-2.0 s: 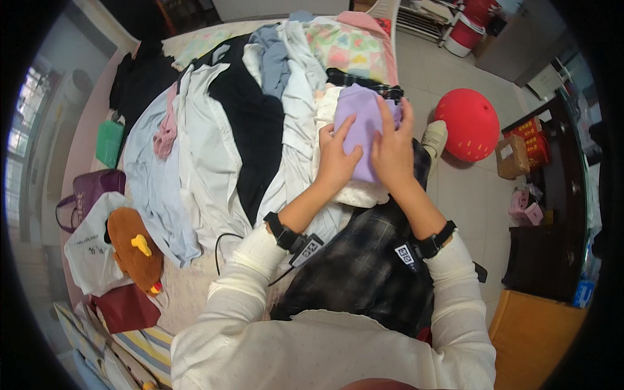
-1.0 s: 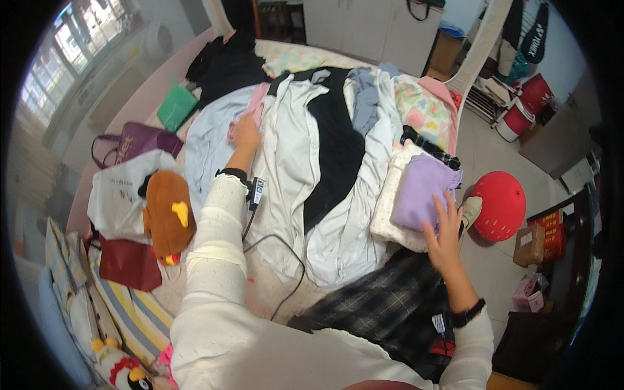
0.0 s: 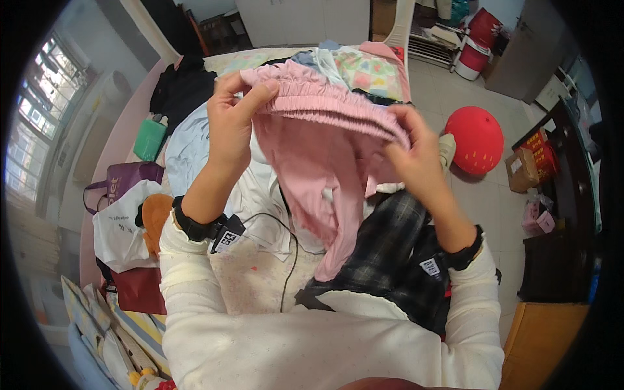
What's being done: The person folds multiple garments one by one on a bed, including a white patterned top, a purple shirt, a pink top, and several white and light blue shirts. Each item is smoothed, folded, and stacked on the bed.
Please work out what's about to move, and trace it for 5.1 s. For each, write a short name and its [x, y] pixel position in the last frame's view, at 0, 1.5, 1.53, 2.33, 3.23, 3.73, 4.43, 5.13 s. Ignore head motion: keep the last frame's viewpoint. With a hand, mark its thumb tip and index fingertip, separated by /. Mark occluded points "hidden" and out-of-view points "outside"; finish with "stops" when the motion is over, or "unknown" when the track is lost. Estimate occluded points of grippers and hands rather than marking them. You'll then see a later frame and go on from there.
pink pants: [322, 151] [445, 177] [451, 181] [381, 246] [382, 232] [396, 236] [411, 94] [379, 97]
left hand: [258, 81]/[262, 75] [381, 197]/[398, 148] [383, 200]/[401, 143] [305, 240]/[306, 235] [296, 209]/[300, 195] [391, 231]/[391, 206] [372, 94]/[366, 59] [303, 141]/[302, 126]
right hand: [388, 143]/[386, 112] [516, 110]/[489, 66] [525, 101]/[490, 58] [462, 233]/[454, 220] [465, 225]/[449, 216] [423, 242]/[423, 230] [452, 103]/[445, 97] [437, 117]/[434, 116]

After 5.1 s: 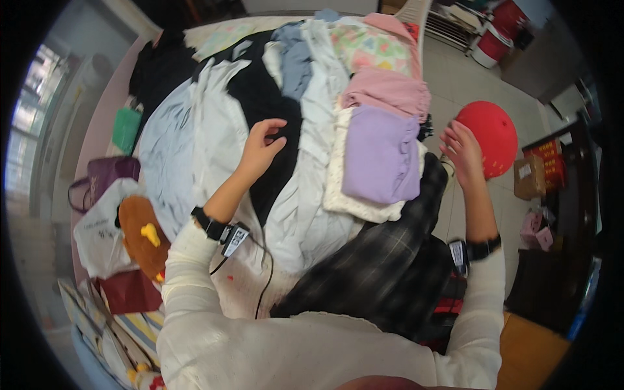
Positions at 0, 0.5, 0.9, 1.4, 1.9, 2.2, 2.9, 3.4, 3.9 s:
white collared shirt: [220, 132] [183, 198] [129, 365] [180, 315] [169, 363] [227, 226] outside outside [140, 205]
left hand: [281, 142]/[280, 124] [256, 200]/[238, 187] [245, 212]/[249, 189] [264, 251]/[242, 230] [178, 182]/[185, 195] [225, 215]/[222, 217] [186, 243]/[193, 234] [159, 151]/[143, 147] unknown
right hand: [456, 128]/[452, 123] [342, 249]/[335, 243] [269, 278]/[276, 238] [334, 191]/[301, 183] [350, 179]/[349, 148] [308, 268]/[304, 250] [241, 284]/[232, 271] [227, 339]/[206, 335] unknown

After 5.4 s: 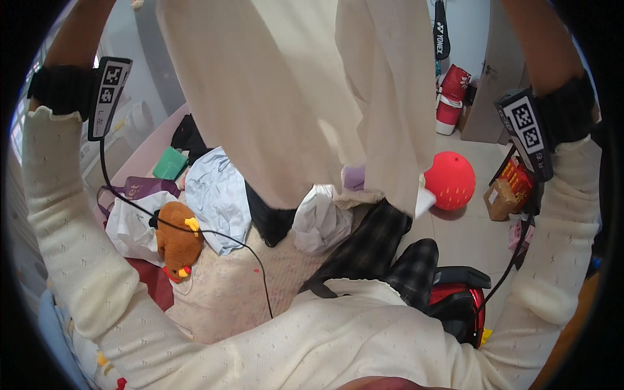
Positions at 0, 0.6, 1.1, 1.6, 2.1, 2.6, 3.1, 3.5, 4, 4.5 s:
white collared shirt: [302, 93] [316, 125] [332, 132] [346, 144] [353, 130] [353, 128] [468, 116] [538, 154] [526, 159] [519, 160]
left hand: outside outside/[279, 3] [333, 13]/[330, 2] [344, 71]/[348, 61] [347, 143]/[347, 128] [355, 156]/[363, 141] [382, 7]/[396, 16] [528, 104]/[526, 98] [532, 140]/[533, 128] [515, 136]/[525, 112]
right hand: outside outside/[340, 3] [325, 23]/[322, 0] [349, 20]/[339, 6] outside outside unknown

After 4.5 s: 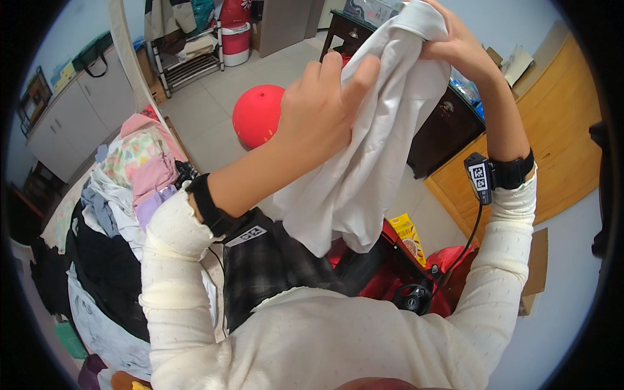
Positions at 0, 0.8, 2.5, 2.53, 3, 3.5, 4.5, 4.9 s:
white collared shirt: [371, 146] [379, 141] [357, 87] [357, 87] [311, 89] [296, 73] [274, 87] [277, 201]
left hand: [349, 97]/[368, 59] [357, 91]/[353, 78] [305, 108]/[305, 99] [301, 115]/[300, 108] [162, 24]/[162, 28] [158, 31]/[152, 41] [133, 39]/[136, 38] [94, 188]/[88, 179]
right hand: [416, 54]/[401, 12] [444, 63]/[419, 32] outside outside outside outside outside [453, 197]/[442, 164]

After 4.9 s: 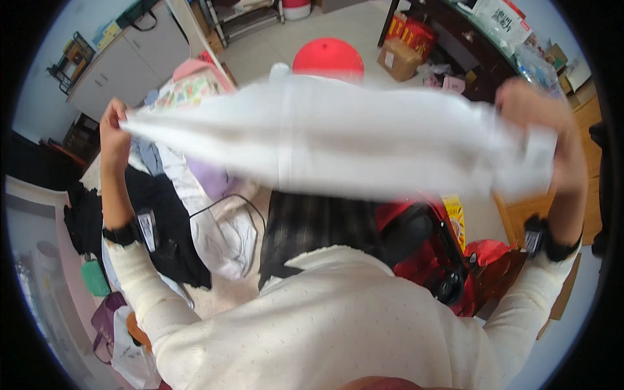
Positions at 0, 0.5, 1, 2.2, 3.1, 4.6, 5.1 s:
white collared shirt: [336, 136] [330, 270] [351, 282] [329, 210] [332, 199] [188, 236] [196, 293]
left hand: [139, 122]/[133, 114] [191, 264]/[187, 264] [338, 232]/[346, 226] [287, 248]/[308, 235] [304, 198]/[296, 186] [187, 278]/[182, 270] [165, 299]/[160, 297]
right hand: [517, 172]/[512, 132] [422, 322]/[411, 319] [413, 332]/[391, 333] [384, 242]/[371, 225] [367, 191]/[364, 189] [188, 197]/[182, 193] [213, 214]/[210, 217]

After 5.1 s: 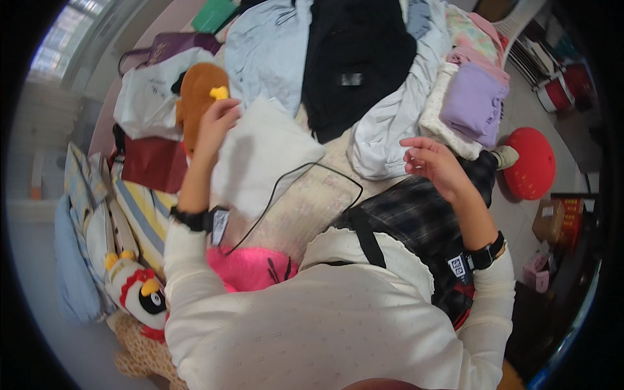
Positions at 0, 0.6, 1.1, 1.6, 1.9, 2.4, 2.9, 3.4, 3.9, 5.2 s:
light blue striped shirt: [268, 54] [283, 4] hidden hidden hidden hidden hidden hidden hidden hidden
left hand: [236, 113]/[235, 104] outside unknown
right hand: [411, 151]/[401, 145] [450, 164]/[441, 158] unknown

